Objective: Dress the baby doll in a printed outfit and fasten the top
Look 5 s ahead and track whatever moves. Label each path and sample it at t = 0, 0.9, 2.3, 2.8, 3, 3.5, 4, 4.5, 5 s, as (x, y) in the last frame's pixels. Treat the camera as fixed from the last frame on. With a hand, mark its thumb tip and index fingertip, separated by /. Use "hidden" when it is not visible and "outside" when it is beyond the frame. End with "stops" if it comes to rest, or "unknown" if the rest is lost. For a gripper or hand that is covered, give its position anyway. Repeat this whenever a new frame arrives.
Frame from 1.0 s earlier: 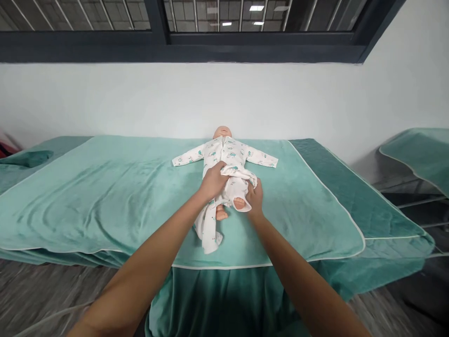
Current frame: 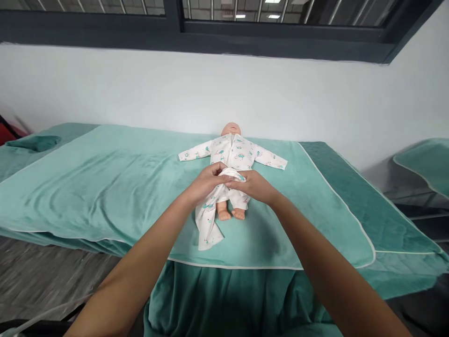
white printed baby pants: (222, 193) (218, 195) (220, 196) (227, 198) (225, 197) (234, 215) (232, 220) (227, 215) (222, 205)
left hand: (235, 177)/(229, 175) (231, 168)/(225, 169) (226, 172)/(224, 167) (233, 174)/(234, 175) (227, 170)/(228, 171) (230, 197)/(231, 198) (218, 219)/(218, 221) (212, 205)/(211, 209) (207, 188)/(207, 189)
right hand: (226, 182)/(231, 185) (217, 185)/(223, 182) (221, 184)/(221, 177) (229, 175)/(228, 172) (224, 181)/(224, 178) (233, 188)/(227, 189) (231, 195)/(230, 195) (227, 193)/(228, 196) (228, 188)/(229, 190)

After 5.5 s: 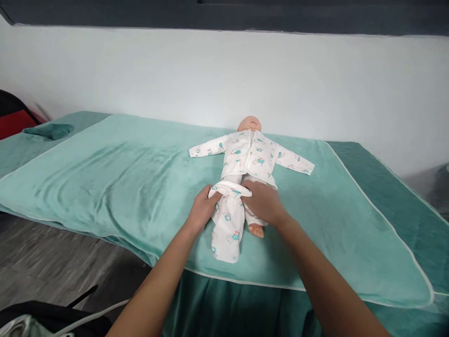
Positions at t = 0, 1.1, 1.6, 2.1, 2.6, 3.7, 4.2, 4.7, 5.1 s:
white printed baby pants: (232, 212) (228, 208) (228, 212) (228, 212) (230, 211) (235, 202) (234, 200) (233, 200) (233, 194)
left hand: (223, 189)/(221, 193) (225, 181)/(224, 179) (227, 185)/(224, 182) (227, 185)/(225, 182) (225, 184)/(224, 182) (219, 183)/(216, 190) (217, 179)/(213, 186) (219, 189)/(219, 196) (220, 184)/(218, 189)
right hand: (243, 192)/(243, 193) (240, 202)/(243, 200) (237, 213)/(242, 208) (238, 216)/(239, 209) (239, 197)/(237, 197) (244, 184)/(243, 187) (244, 183)/(245, 185) (240, 193)/(241, 186) (244, 183)/(245, 180)

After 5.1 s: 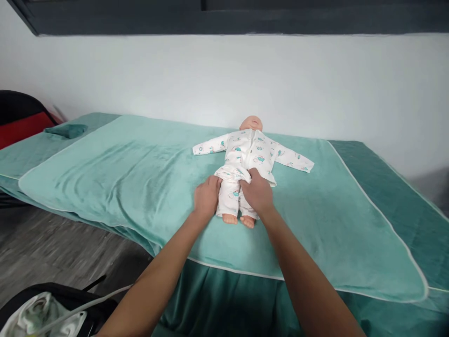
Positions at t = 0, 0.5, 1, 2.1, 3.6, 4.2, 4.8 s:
white printed baby pants: (234, 191) (238, 196) (238, 196) (238, 196) (246, 197) (242, 197) (240, 190)
left hand: (220, 181)/(219, 185) (233, 160)/(233, 158) (242, 166)/(242, 161) (199, 164)/(199, 160) (228, 189)/(224, 188) (225, 181)/(224, 187) (223, 171)/(218, 169)
right hand: (244, 179)/(245, 177) (245, 177)/(245, 178) (252, 166)/(249, 164) (257, 185)/(258, 185) (263, 179)/(263, 178) (264, 178)/(264, 181) (268, 169)/(264, 174)

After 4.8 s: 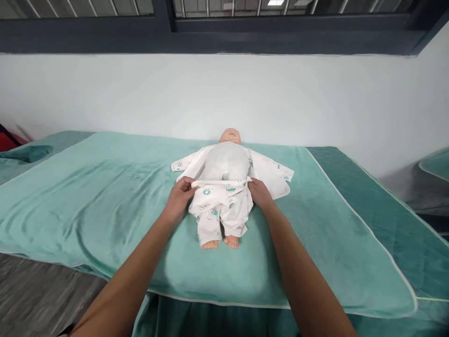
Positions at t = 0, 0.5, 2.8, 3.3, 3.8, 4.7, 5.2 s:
white printed baby pants: (221, 206) (223, 202) (226, 199) (227, 200) (225, 199) (225, 200) (225, 196)
left hand: (199, 188)/(195, 187) (205, 168)/(204, 168) (210, 160)/(219, 166) (209, 160)/(216, 162) (207, 164)/(207, 167) (217, 157)/(213, 160) (216, 149)/(212, 154)
right hand: (249, 182)/(245, 187) (249, 180)/(250, 189) (238, 169)/(237, 164) (241, 169)/(239, 168) (249, 168)/(248, 164) (235, 167)/(241, 164) (236, 156)/(239, 161)

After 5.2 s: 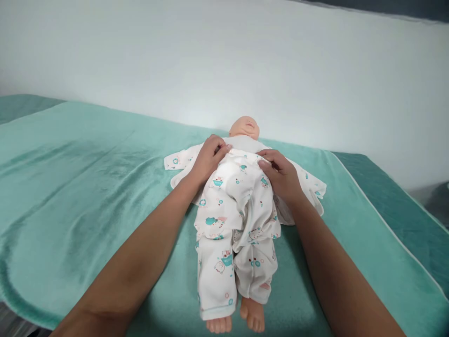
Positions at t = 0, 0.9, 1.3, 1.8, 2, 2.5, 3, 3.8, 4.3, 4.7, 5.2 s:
white printed baby pants: (237, 215) (237, 212) (237, 205) (238, 204) (235, 200) (237, 202) (239, 203) (243, 206) (245, 213) (246, 209) (240, 233)
left hand: (232, 146)/(224, 152) (230, 142)/(222, 146) (228, 135)/(221, 137) (226, 147)/(235, 141) (222, 152)/(231, 142) (219, 152)/(229, 143) (205, 159)/(202, 143) (203, 272)/(206, 264) (204, 290)/(205, 288) (211, 291)/(214, 291) (186, 318)/(196, 308)
right hand: (260, 161)/(262, 167) (260, 147)/(262, 156) (260, 140)/(264, 148) (261, 145)/(253, 142) (264, 149)/(255, 144) (263, 151)/(251, 147) (271, 185)/(267, 168) (223, 278)/(225, 278) (213, 312)/(219, 305) (233, 282)/(237, 296) (270, 316)/(261, 309)

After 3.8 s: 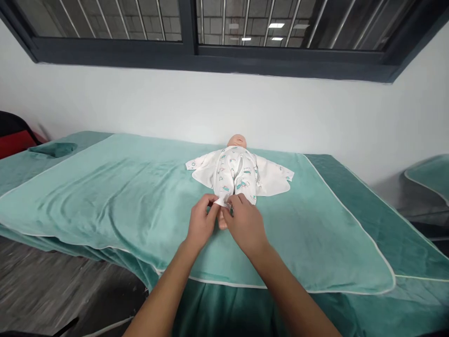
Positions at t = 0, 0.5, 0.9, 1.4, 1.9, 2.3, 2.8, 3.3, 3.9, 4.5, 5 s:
white printed baby pants: (235, 177) (235, 178) (236, 176) (234, 188) (237, 181) (238, 182) (238, 190) (236, 196) stops
left hand: (218, 203)/(219, 203) (219, 206)/(219, 208) (222, 206)/(223, 209) (211, 227)/(215, 222) (241, 218)/(243, 212) (241, 219)/(244, 220) (234, 218)/(240, 218) (230, 149)/(230, 149) (228, 151)/(224, 153) (224, 152)/(227, 150) (221, 173)/(222, 162)
right hand: (227, 207)/(228, 208) (224, 212)/(226, 213) (232, 209)/(233, 211) (251, 223)/(246, 218) (253, 218)/(251, 218) (256, 224)/(253, 227) (263, 227)/(264, 234) (246, 150)/(246, 151) (244, 151)/(247, 155) (244, 149)/(240, 149) (252, 174)/(248, 163)

